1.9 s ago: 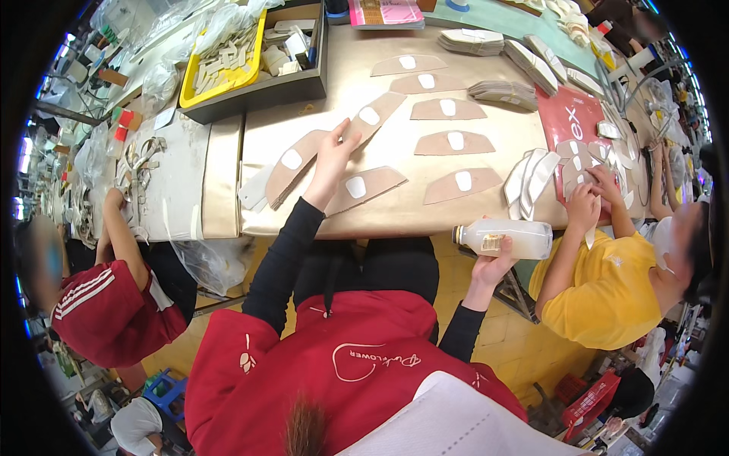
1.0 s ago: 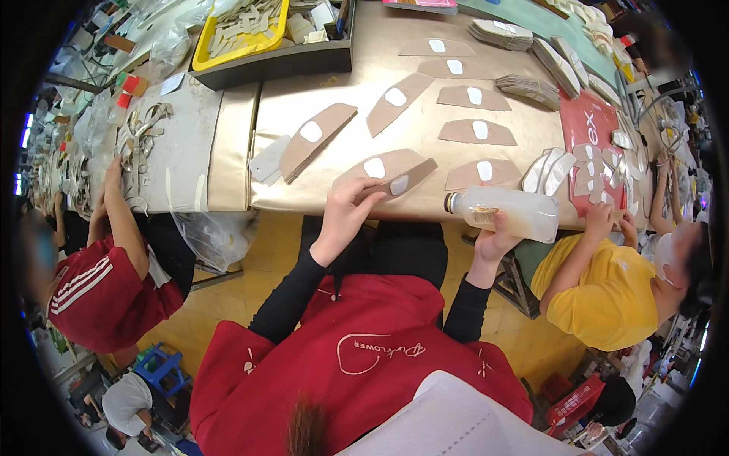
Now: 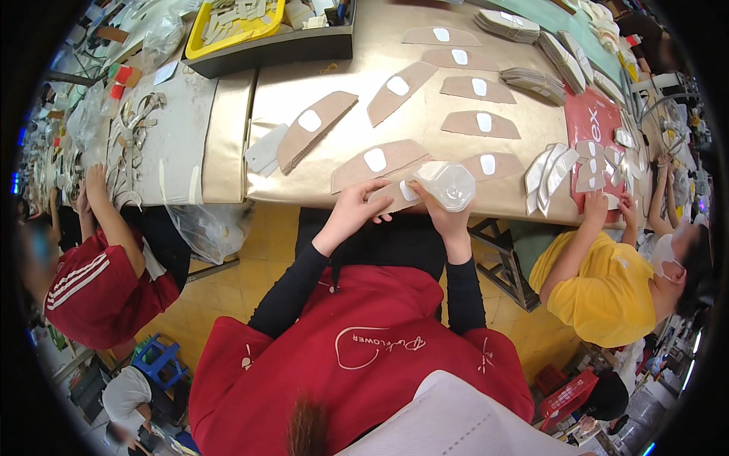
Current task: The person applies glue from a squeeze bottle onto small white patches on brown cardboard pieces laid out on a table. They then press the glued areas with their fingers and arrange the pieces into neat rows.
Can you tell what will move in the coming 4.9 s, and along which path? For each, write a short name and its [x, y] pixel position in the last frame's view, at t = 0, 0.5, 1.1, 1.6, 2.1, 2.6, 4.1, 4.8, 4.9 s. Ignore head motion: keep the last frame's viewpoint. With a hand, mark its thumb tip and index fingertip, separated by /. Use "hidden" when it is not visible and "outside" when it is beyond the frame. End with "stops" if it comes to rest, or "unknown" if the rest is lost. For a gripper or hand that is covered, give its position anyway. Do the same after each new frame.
translucent glue squeeze bottle: [444, 185] [439, 191] [438, 193] [440, 192] [445, 194] [436, 212] [490, 176] [494, 200] [493, 198]
brown cardboard piece with white patch: [408, 190] [400, 194] [398, 193] [402, 191] [406, 189] [406, 188] [410, 189] [397, 162] [391, 134]
left hand: [390, 198]/[390, 185] [391, 199]/[391, 186] [391, 199]/[393, 186] [391, 199]/[390, 185] [390, 199]/[389, 184] [390, 198]/[389, 184] [391, 199]/[389, 184] [371, 180]/[373, 162] [367, 154]/[364, 137]
right hand: [411, 186]/[424, 176] [409, 192]/[423, 174] [409, 199]/[421, 179] [412, 200]/[423, 180] [415, 201]/[428, 182] [419, 211]/[425, 191] [476, 171]/[497, 157] [514, 201]/[488, 179] [512, 199]/[485, 179]

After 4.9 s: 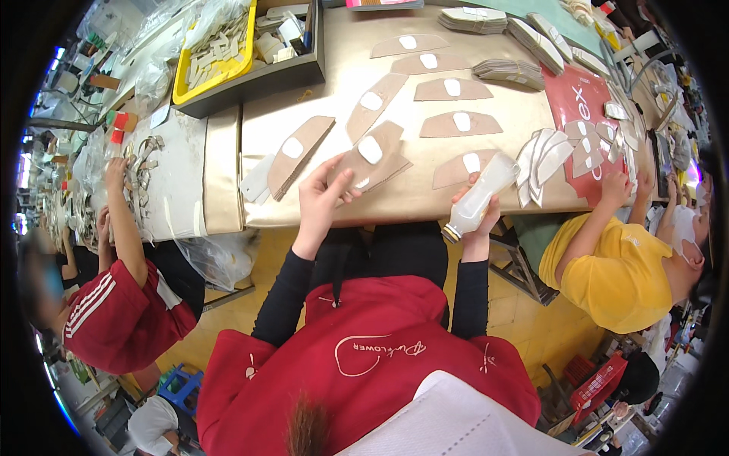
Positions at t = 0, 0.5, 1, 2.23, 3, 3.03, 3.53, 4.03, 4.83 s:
translucent glue squeeze bottle: [482, 196] [476, 194] [475, 195] [475, 206] [476, 209] [476, 208] [477, 204] [471, 200] [400, 156]
brown cardboard piece with white patch: [370, 149] [351, 59] [347, 80] stops
brown cardboard piece with white patch: [363, 180] [363, 180] [363, 180] [358, 178] [288, 163] [283, 165] [297, 182] [378, 181] [380, 181]
brown cardboard piece with white patch: hidden hidden hidden hidden [306, 167] [305, 168] [283, 165] stops
left hand: [349, 172]/[345, 155] [332, 70]/[334, 63] [337, 172]/[330, 153] [353, 200]/[337, 170] [283, 185]/[276, 164] [280, 184]/[273, 164] [273, 188]/[272, 179] [360, 190]/[359, 179] [361, 188]/[362, 181]
right hand: [501, 194]/[472, 178] [494, 192]/[467, 176] [491, 194]/[466, 177] [482, 208]/[468, 186] [484, 208]/[469, 189] [483, 208]/[468, 189] [485, 206]/[470, 186] [463, 203]/[470, 174] [375, 167]/[388, 155]

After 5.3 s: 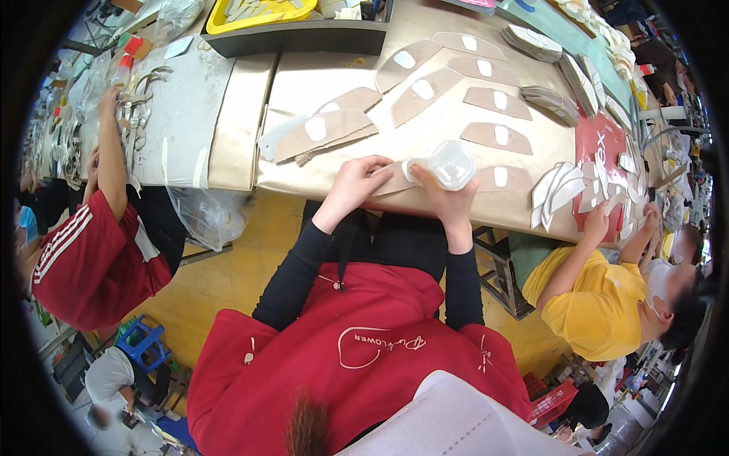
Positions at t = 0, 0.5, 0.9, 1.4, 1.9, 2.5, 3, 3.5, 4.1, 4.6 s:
translucent glue squeeze bottle: [444, 165] [436, 171] [435, 173] [452, 166] [469, 169] [511, 226] [512, 229] [509, 223] [474, 183] [445, 161]
brown cardboard piece with white patch: [410, 171] [404, 173] [402, 174] [411, 171] [414, 170] [421, 149] [428, 128] stops
brown cardboard piece with white patch: [318, 130] [318, 130] [318, 130] [318, 130] [318, 130] [318, 130] [318, 130] [341, 140] [415, 178] [415, 179]
left hand: [390, 172]/[390, 164] [390, 171]/[390, 165] [390, 171]/[389, 165] [390, 171]/[390, 165] [390, 171]/[389, 166] [395, 156]/[395, 149] [355, 151]/[348, 137] [313, 154]/[314, 142] [390, 178]/[391, 170] [391, 178]/[393, 171]
right hand: [415, 169]/[429, 157] [410, 179]/[423, 162] [411, 177]/[423, 160] [423, 174]/[437, 161] [443, 177]/[457, 161] [516, 230]/[517, 202] [520, 234]/[518, 205] [515, 228]/[515, 198] [450, 182]/[464, 170] [416, 168]/[432, 152]

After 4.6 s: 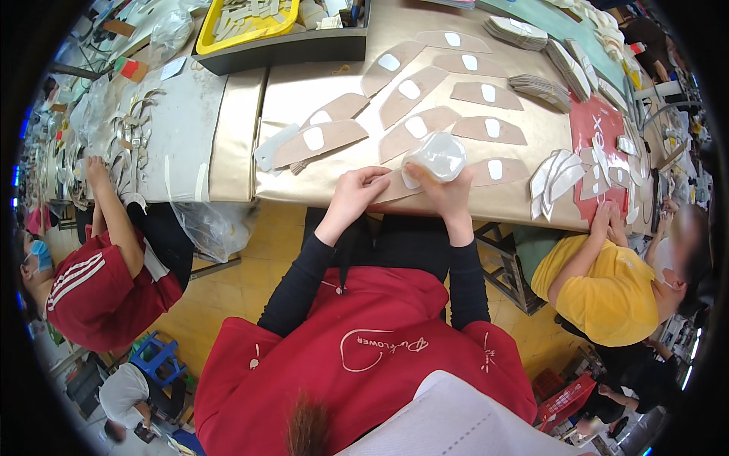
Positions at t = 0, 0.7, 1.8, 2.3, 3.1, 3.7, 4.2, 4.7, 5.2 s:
translucent glue squeeze bottle: [436, 158] [443, 167] [513, 194] [496, 198] [493, 195] [507, 211] [482, 195] [450, 168] [442, 175]
brown cardboard piece with white patch: [410, 179] [411, 178] [412, 177] [408, 145] [320, 94] stops
brown cardboard piece with white patch: [314, 139] [314, 139] [314, 139] [314, 139] [311, 140] [367, 150] [416, 179] stops
left hand: [386, 180]/[388, 173] [387, 181]/[389, 173] [386, 180]/[387, 172] [372, 159]/[375, 144] [299, 156]/[288, 142] [344, 167]/[344, 154] [395, 186]/[395, 173] stops
right hand: [408, 167]/[423, 151] [415, 177]/[428, 161] [528, 195]/[516, 175] [510, 199]/[493, 179] [503, 197]/[488, 177] [522, 217]/[507, 187] [466, 194]/[483, 168] [420, 178]/[435, 161] [417, 176]/[431, 160]

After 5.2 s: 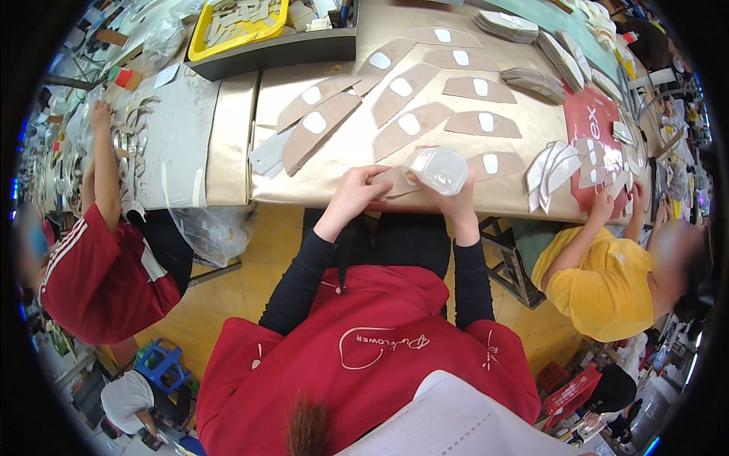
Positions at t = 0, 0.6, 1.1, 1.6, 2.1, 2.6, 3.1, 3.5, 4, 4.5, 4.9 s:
translucent glue squeeze bottle: [436, 171] [445, 163] [479, 162] [455, 170] [433, 157] [435, 148] [448, 155] [467, 182] [479, 186] stops
brown cardboard piece with white patch: [408, 177] [411, 176] [413, 175] [409, 175] [408, 177] [412, 175] [411, 175] [413, 175] [361, 120] [265, 90] [265, 90]
left hand: [391, 182]/[392, 172] [390, 183]/[391, 172] [392, 183]/[391, 173] [390, 183]/[391, 172] [389, 181]/[391, 170] [389, 181]/[390, 171] [389, 181]/[391, 172] [389, 181]/[391, 172] [330, 144]/[328, 124] [282, 126]/[261, 110] [309, 141]/[298, 129]
right hand: [411, 173]/[425, 156] [418, 177]/[431, 157] [469, 159]/[478, 148] [434, 164]/[447, 159] [408, 162]/[428, 145] [412, 156]/[434, 139] [424, 158]/[440, 146] [443, 179]/[460, 163] [484, 184]/[480, 166] stops

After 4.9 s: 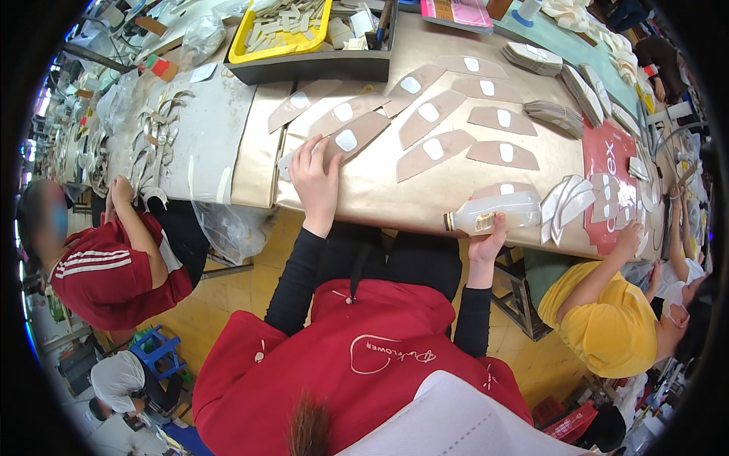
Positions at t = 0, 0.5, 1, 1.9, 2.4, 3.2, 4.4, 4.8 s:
translucent glue squeeze bottle: [494, 213] [516, 244] [474, 189] [459, 197] [448, 212] [504, 207] [454, 192] [450, 189]
brown cardboard piece with white patch: [345, 140] [435, 195] [429, 195] [428, 196] [423, 197] [436, 199] [363, 190] [363, 190]
left hand: [337, 155]/[328, 142] [414, 195]/[417, 179] [408, 195]/[411, 180] [409, 196]/[417, 182] [410, 196]/[407, 187] [409, 202]/[415, 193] [412, 229]/[417, 215] [411, 225]/[413, 208]
right hand: [500, 213]/[496, 195] [524, 253]/[521, 219] [448, 187]/[464, 177] [436, 194]/[448, 182] [430, 207]/[439, 190] [491, 202]/[503, 186] [431, 194]/[442, 185] [427, 194]/[443, 174]

